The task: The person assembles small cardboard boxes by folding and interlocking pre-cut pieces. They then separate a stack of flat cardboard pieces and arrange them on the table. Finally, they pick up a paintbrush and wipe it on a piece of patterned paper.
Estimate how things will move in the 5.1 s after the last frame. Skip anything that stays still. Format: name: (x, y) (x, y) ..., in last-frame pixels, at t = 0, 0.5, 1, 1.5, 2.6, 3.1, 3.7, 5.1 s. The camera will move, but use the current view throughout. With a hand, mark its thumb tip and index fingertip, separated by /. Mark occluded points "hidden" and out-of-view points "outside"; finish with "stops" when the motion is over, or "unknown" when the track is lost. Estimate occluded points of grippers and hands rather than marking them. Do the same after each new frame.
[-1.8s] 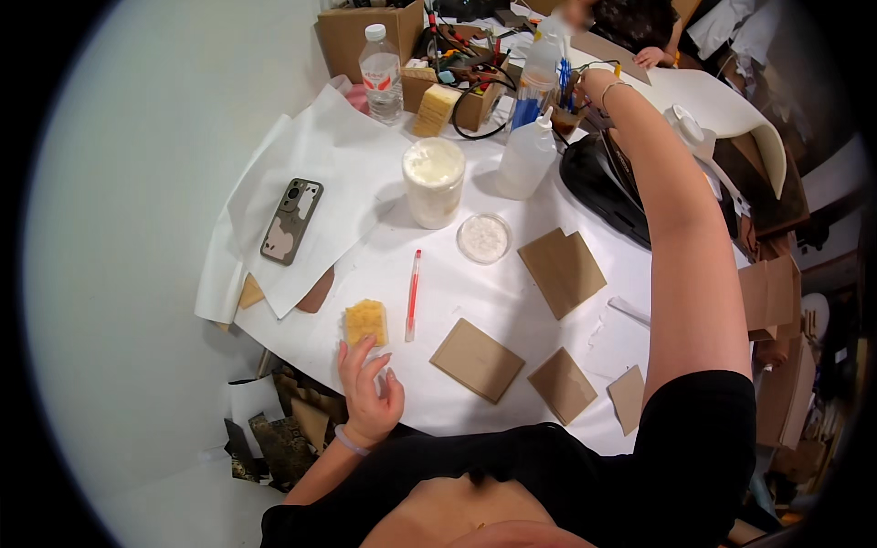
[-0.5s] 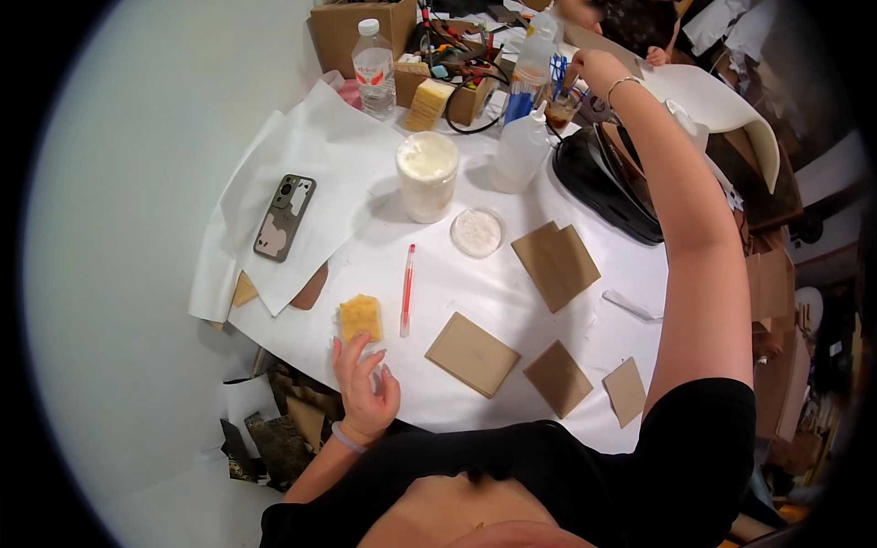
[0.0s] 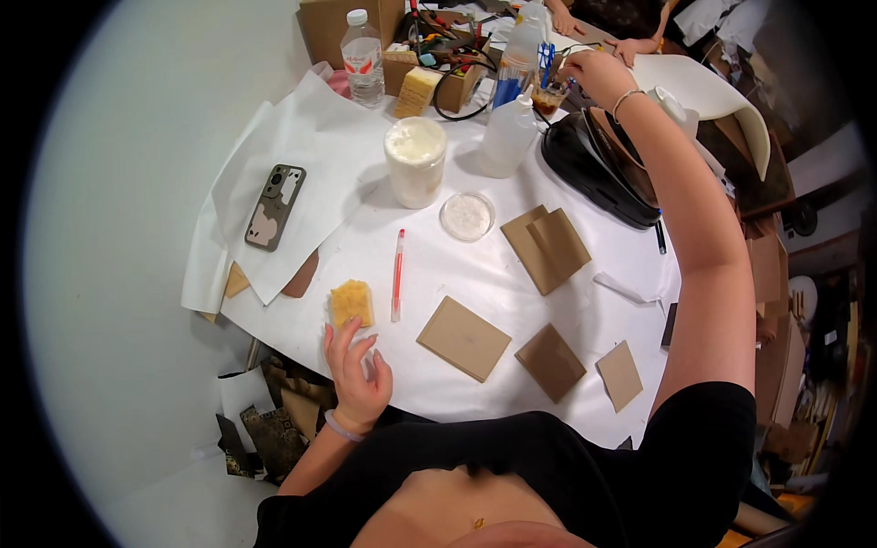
small wooden-handled paintbrush: (563, 82) (562, 81) (568, 77) (560, 79) (564, 84) (567, 82) (571, 79) (303, 390)
right hand: (566, 69)/(565, 70) (574, 64)/(572, 68) (578, 56)/(578, 59) (568, 74)/(570, 76) (568, 86)/(571, 87) (572, 86)/(575, 87) (580, 76)/(582, 78) (330, 397)/(310, 385)

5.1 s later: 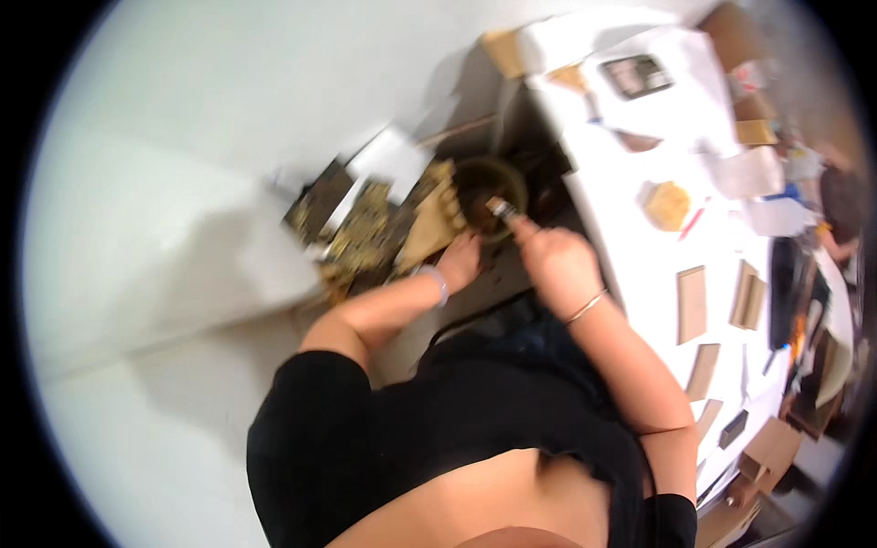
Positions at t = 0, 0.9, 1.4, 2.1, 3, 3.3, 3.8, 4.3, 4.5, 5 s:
small wooden-handled paintbrush: (508, 215) (530, 234) (532, 235) (529, 238) (516, 225) (522, 215) (506, 230) (530, 223) (520, 223) (507, 233)
left hand: (481, 263)/(481, 235) (495, 276)/(496, 271) (490, 242)/(486, 232) (488, 232)/(486, 228) (459, 239)/(467, 244) (459, 242)/(464, 244) (469, 272)/(480, 260) (442, 293)/(447, 295) (425, 249)/(432, 251) (485, 239)/(493, 238)
right hand: (532, 245)/(521, 217) (545, 255)/(542, 238) (549, 260)/(545, 240) (548, 264)/(543, 242) (538, 232)/(534, 229) (548, 226)/(541, 225) (536, 237)/(530, 238) (552, 229)/(544, 232) (544, 230)/(538, 232) (530, 246)/(516, 246)

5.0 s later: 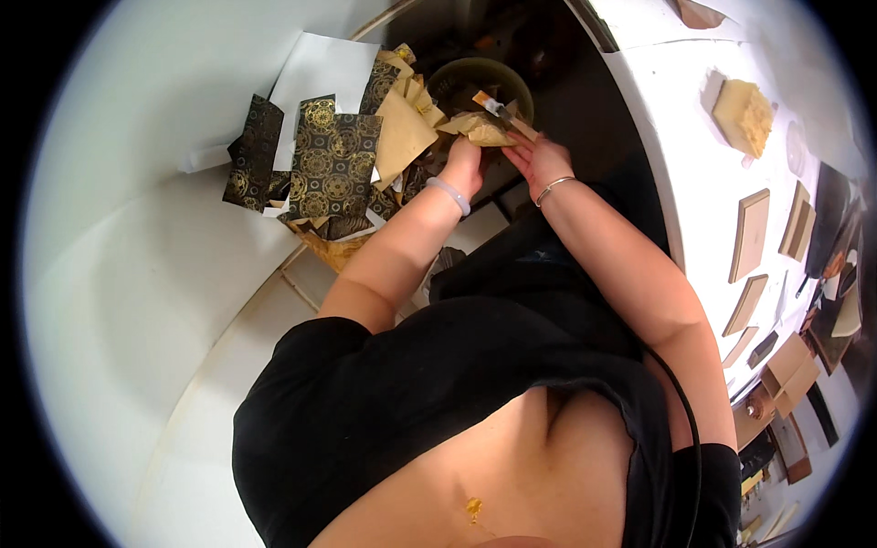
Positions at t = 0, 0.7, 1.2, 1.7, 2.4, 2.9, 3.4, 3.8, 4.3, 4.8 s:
small wooden-handled paintbrush: (507, 116) hidden hidden (509, 135) (512, 129) (508, 134) (509, 136) (516, 132) (510, 133) (508, 139)
crumpled brown paper: (480, 129) (500, 102) (504, 112) (487, 115) (499, 91) (500, 92) (500, 98) (490, 100) (484, 94) (483, 96)
left hand: (479, 125)/(489, 121) (491, 111)/(498, 106) (485, 113)/(485, 117) (459, 122)/(459, 120) (472, 110)/(482, 106) (482, 118)/(486, 108) (464, 101)/(480, 105) (469, 116)/(471, 116) (464, 117)/(476, 117) (491, 120)/(493, 120)
right hand: (539, 131)/(521, 131) (520, 137)/(505, 143) (504, 134)/(495, 146) (514, 136)/(509, 143) (525, 134)/(511, 137) (516, 140)/(504, 149) (518, 139)/(508, 155) (523, 136)/(514, 147) (519, 135)/(508, 151) (513, 141)/(508, 153)

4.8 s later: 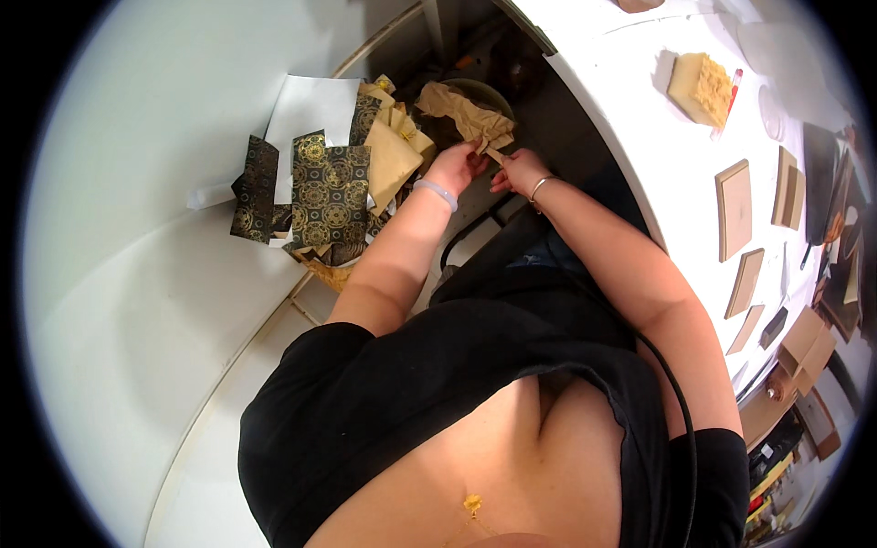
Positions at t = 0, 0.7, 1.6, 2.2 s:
small wooden-handled paintbrush: (493, 153) (500, 162) (505, 135) (714, 181)
crumpled brown paper: (466, 115) (468, 117) (454, 132) hidden
left hand: (475, 137)/(478, 137) (481, 139)/(480, 140) (453, 154)/(458, 159) (474, 152)/(468, 165)
right hand: (499, 155)/(495, 167) (495, 160)/(493, 175) (516, 143)/(512, 152) (765, 230)/(744, 209)

